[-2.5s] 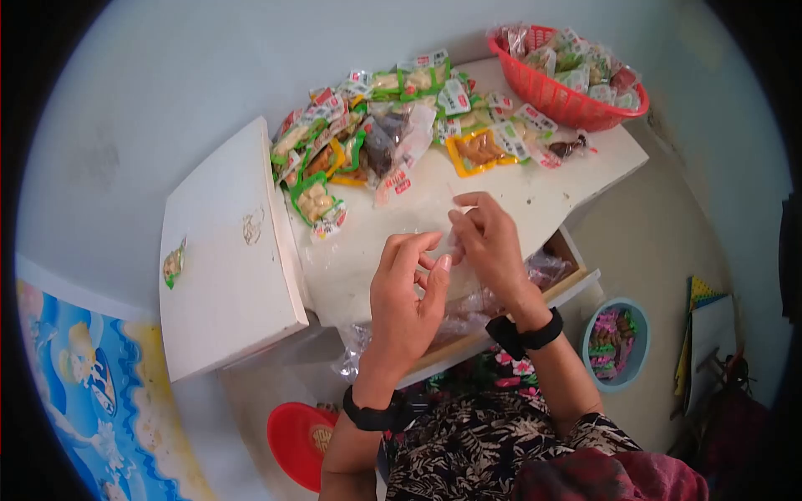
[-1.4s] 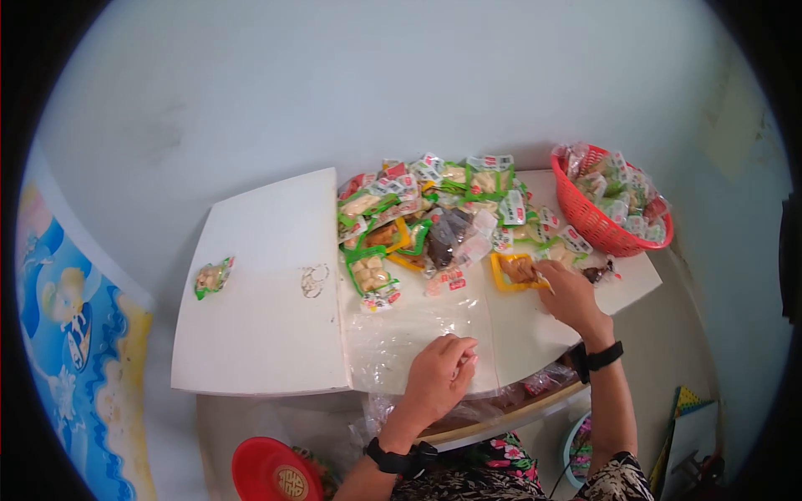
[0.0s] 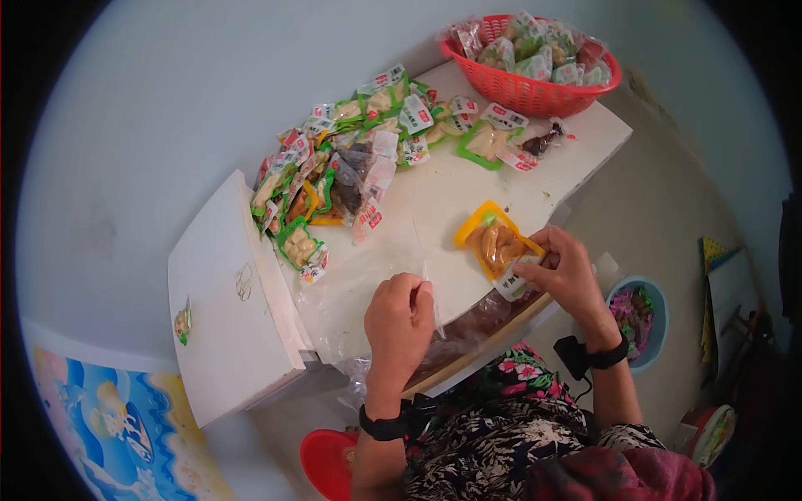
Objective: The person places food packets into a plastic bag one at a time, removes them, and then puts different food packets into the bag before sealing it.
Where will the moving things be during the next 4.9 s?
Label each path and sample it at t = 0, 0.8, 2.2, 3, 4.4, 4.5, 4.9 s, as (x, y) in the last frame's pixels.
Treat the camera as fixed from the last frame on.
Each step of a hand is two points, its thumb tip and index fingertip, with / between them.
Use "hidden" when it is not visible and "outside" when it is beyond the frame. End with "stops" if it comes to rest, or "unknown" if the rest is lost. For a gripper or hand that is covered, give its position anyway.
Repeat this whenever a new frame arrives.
clear zip plastic bag: (363, 294) (365, 295) (374, 294) (364, 297) (373, 304) (371, 304) (378, 305)
yellow-edged snack packet: (499, 248) (462, 284) (403, 285) (368, 295) (382, 289) stops
left hand: (425, 287)/(419, 289) (408, 292)/(405, 294) (436, 295)/(433, 289) (426, 309)/(420, 292) (384, 321)/(350, 291) stops
right hand: (517, 265)/(526, 249) (489, 279)/(499, 279) (460, 289)/(449, 253) (433, 301)/(422, 271) (349, 233)/(342, 228) (338, 220)/(329, 213) (313, 207)/(300, 202)

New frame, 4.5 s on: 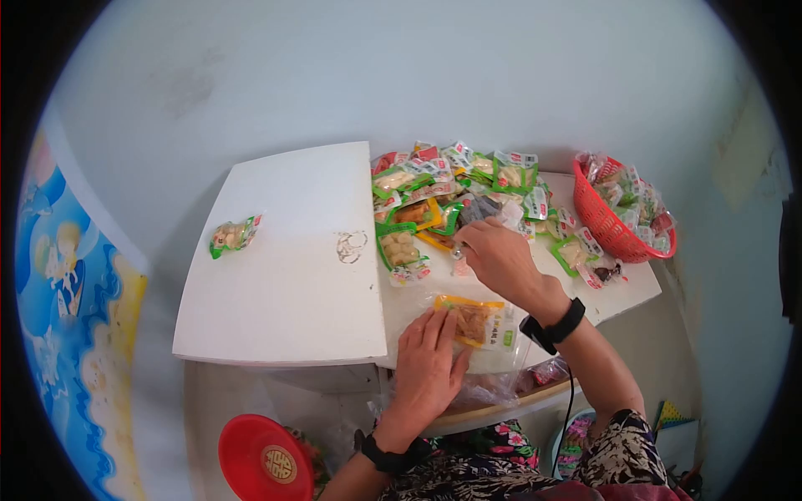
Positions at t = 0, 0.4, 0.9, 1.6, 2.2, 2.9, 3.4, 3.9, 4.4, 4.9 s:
clear zip plastic bag: (469, 331) (470, 334) (474, 337) (463, 320) (463, 320) (463, 320) (480, 322) (481, 322) (497, 335) (484, 342)
yellow-edged snack packet: (474, 322) (475, 323) (475, 323) (507, 322) (507, 322) (507, 322) (507, 322) (507, 322) (507, 322) (512, 327)
yellow-edged snack packet: (416, 214) (416, 214) (428, 212) (535, 334) (536, 345) (568, 351) (565, 351) (561, 350) (505, 347) (485, 364)
left hand: (465, 351)/(452, 313) (465, 353)/(452, 315) (465, 353)/(450, 315) (494, 334)/(520, 334) (551, 352)/(536, 319) (525, 367)/(518, 349) (518, 362)/(515, 360) (517, 360)/(515, 360) (549, 369)/(557, 359) (472, 346)/(465, 320)
right hand: (471, 250)/(463, 240) (432, 223)/(423, 212) (450, 214)/(445, 209) (583, 330)/(584, 317) (598, 348)/(586, 325) (590, 359)/(586, 353) (586, 359)/(584, 354) (580, 359)/(578, 352) (538, 353)/(532, 346) (528, 365)/(525, 362)

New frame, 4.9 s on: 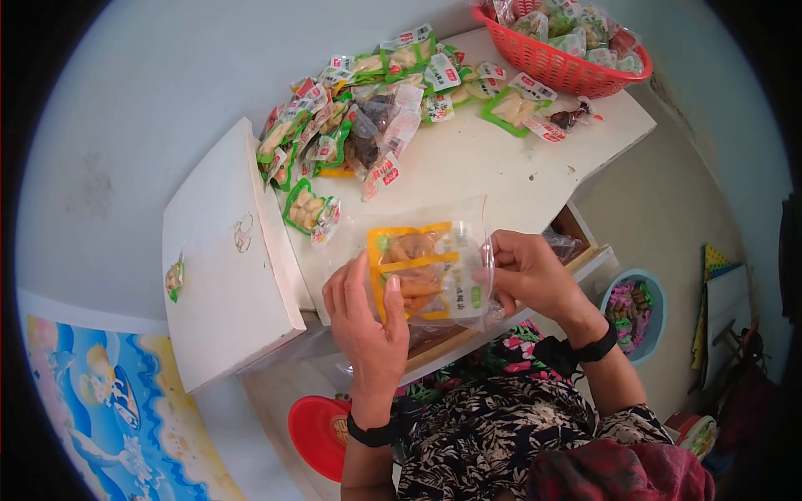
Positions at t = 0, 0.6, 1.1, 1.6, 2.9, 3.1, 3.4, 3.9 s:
clear zip plastic bag: (414, 266) (405, 265) (352, 257) (293, 249) (416, 241) (410, 246) stops
yellow-edged snack packet: (420, 243) (400, 244) (326, 252) (282, 293) (365, 243) (365, 243) (362, 243) (359, 245)
yellow-edged snack packet: (426, 291) (414, 286) (364, 283) (302, 317) (412, 271) (414, 272) (413, 273) (407, 274)
left hand: (390, 280)/(367, 254) (414, 288)/(383, 250) (391, 315)/(352, 283) (367, 339)/(330, 320) (405, 309)/(394, 271) (407, 308)/(398, 269) (405, 308)/(394, 270) (386, 319)/(380, 276)
right hand: (477, 276)/(477, 271) (471, 252)/(498, 197) (419, 227)/(379, 170) (287, 193)/(250, 136) (489, 197)/(479, 209) (478, 186)/(471, 186) (489, 186)/(493, 182) (447, 279)/(430, 244)

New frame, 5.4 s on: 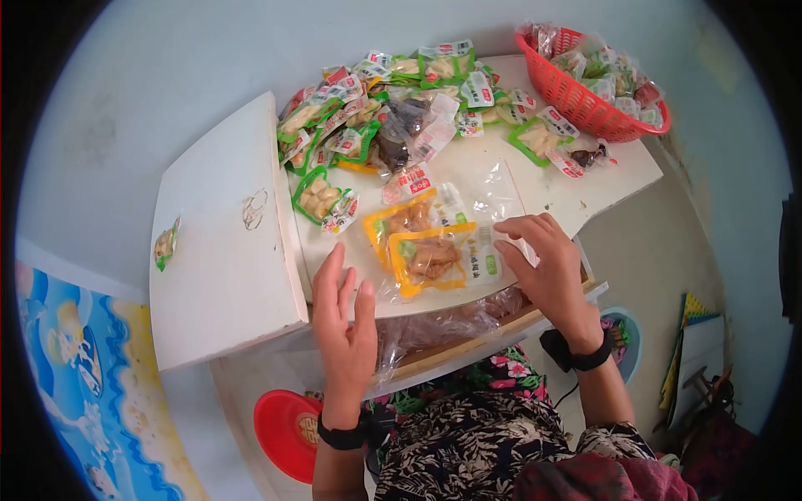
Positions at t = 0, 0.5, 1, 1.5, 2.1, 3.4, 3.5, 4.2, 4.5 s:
clear zip plastic bag: (445, 232) (434, 237) (436, 241) (442, 251) (435, 245) (442, 248) stops
yellow-edged snack packet: (440, 258) (431, 263) (419, 280) (430, 281) (436, 272) (426, 278) stops
left hand: (368, 286)/(342, 245) (384, 269)/(373, 228) (392, 249)/(356, 205) (392, 264)/(374, 208) (441, 281)/(434, 244) (393, 220)/(384, 193) (375, 197)/(370, 178) (377, 182)/(364, 171) (366, 176)/(359, 169)
right hand: (501, 250)/(502, 232) (479, 246)/(457, 225) (457, 278)/(434, 259) (487, 280)/(487, 255) (511, 242)/(516, 212) (518, 220)/(514, 207) (519, 219)/(517, 204) (531, 231)/(531, 215) (527, 235)/(530, 219)

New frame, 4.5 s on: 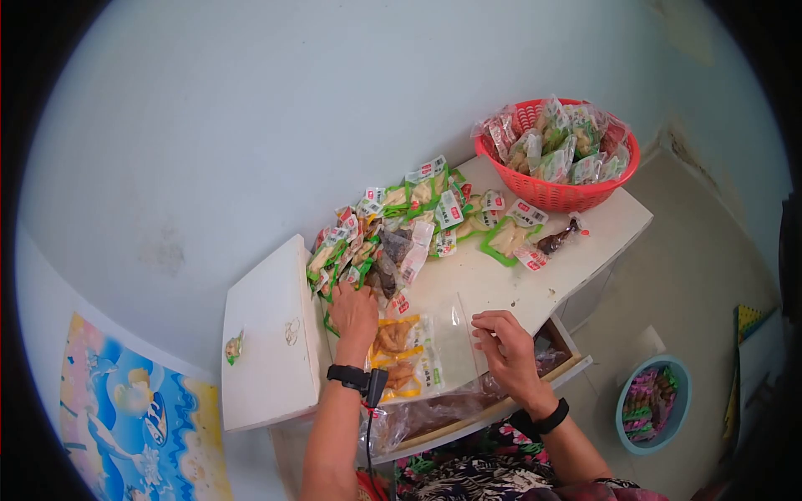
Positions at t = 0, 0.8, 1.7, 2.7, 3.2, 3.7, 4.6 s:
yellow-edged snack packet: hidden hidden (378, 275) (496, 312) (517, 325) (511, 330) (475, 345)
dark drumstick in clear packet: (390, 286) (390, 286) (408, 285) (429, 294) stops
left hand: (372, 300)/(367, 294) (379, 298)/(364, 280) (356, 278)/(353, 270) (409, 355)/(397, 342) (477, 364)/(461, 358) (455, 359)/(451, 362) (453, 364)/(449, 365)
right hand: (479, 336)/(476, 324) (475, 343)/(468, 335) (474, 344)/(468, 336) (527, 327)/(525, 312) (541, 340)/(542, 327) (539, 346)/(538, 333) (505, 354)/(501, 343)

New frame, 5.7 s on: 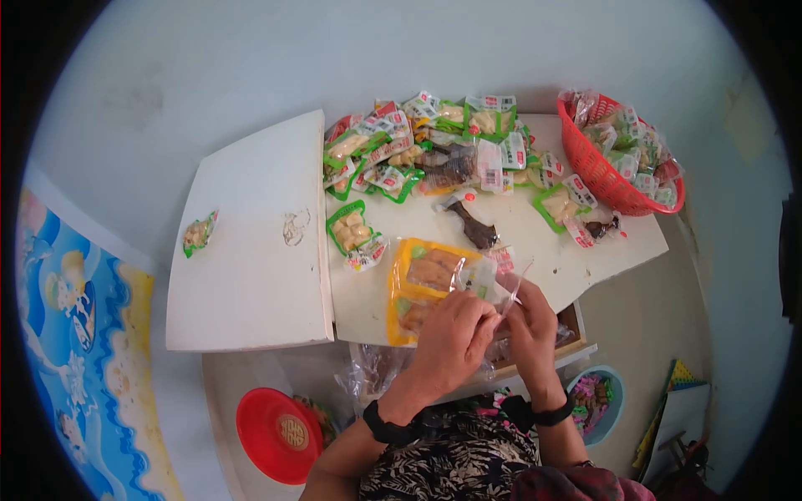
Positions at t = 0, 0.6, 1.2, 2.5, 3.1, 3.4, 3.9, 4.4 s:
yellow-edged snack packet: hidden hidden hidden (505, 206) (535, 224) stops
yellow-edged snack packet: hidden hidden hidden hidden hidden hidden (512, 130) (532, 223)
left hand: (495, 318)/(490, 316) (456, 218)/(451, 201) (400, 113)/(394, 113) (440, 108)/(436, 109) (414, 152)/(404, 141) (409, 146)/(400, 139) (492, 103)/(483, 109) (406, 154)/(411, 139)
right hand: (506, 303)/(507, 274) (563, 323)/(566, 311) (580, 338)/(583, 328) (567, 331)/(570, 321) stops

